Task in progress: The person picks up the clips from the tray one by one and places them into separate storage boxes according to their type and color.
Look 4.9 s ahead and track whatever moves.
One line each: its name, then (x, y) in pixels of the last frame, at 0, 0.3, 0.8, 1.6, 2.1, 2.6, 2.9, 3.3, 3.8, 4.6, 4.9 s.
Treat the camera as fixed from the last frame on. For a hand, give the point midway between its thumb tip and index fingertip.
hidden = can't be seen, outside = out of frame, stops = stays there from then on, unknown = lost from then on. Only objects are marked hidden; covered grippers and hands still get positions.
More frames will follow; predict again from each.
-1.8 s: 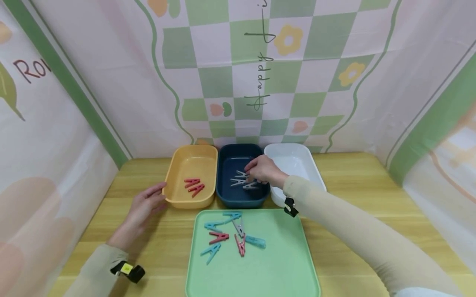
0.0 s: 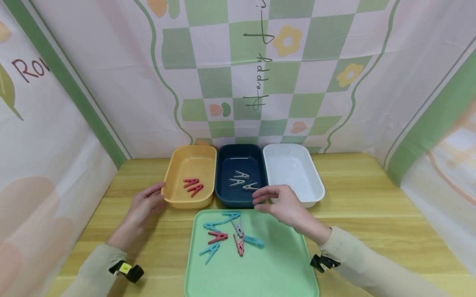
right hand: (264, 201) (265, 207) (267, 219) (266, 234) (267, 236) (269, 239) (269, 243) (272, 244) stops

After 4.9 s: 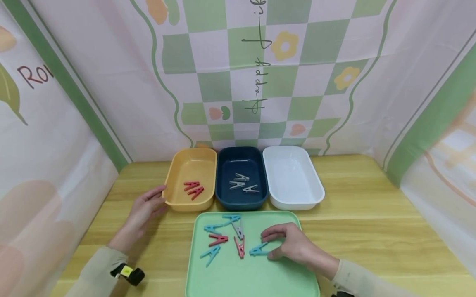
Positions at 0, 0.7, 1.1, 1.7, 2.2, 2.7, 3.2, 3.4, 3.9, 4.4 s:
light blue clothespin: (259, 251) (261, 237) (267, 221) (275, 197) (280, 179) (282, 173) (283, 170) (282, 171) (283, 180) (284, 183)
right hand: (275, 247) (279, 233) (284, 217) (293, 193) (297, 177) (298, 171) (298, 167) (297, 168) (298, 173) (300, 168)

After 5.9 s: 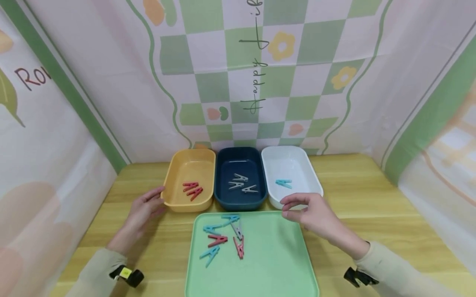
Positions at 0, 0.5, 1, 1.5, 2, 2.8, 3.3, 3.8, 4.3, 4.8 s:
red clothespin: (239, 248) (239, 248) (239, 248) (239, 248) (239, 248) (245, 246) (254, 238) stops
right hand: (291, 208) (282, 217) (270, 228) (259, 236) (253, 236) (256, 236) (268, 231) stops

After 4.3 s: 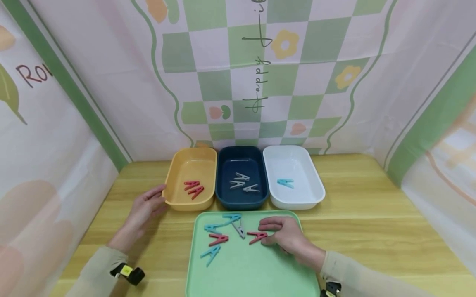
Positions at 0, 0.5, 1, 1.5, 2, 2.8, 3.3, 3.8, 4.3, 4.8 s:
red clothespin: (257, 237) (257, 236) (257, 234) (257, 226) (257, 216) (243, 198) (227, 186) (209, 179) (199, 177) (186, 177)
right hand: (270, 232) (270, 233) (270, 230) (272, 222) (272, 212) (257, 195) (239, 182) (222, 175) (211, 174) (199, 174)

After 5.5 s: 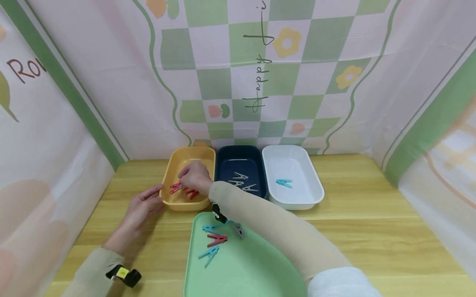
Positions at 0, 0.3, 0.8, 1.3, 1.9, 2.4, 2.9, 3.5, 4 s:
right hand: (189, 181) (191, 180) (193, 186) (215, 207) (252, 224) (262, 227) (259, 227) (250, 228) (248, 228)

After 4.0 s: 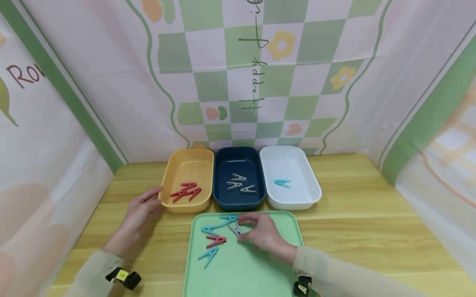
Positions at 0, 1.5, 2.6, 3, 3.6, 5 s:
gray clothespin: (236, 230) (242, 228) (244, 223) (246, 205) (238, 184) (234, 192)
right hand: (247, 229) (256, 228) (258, 221) (261, 204) (254, 182) (245, 181)

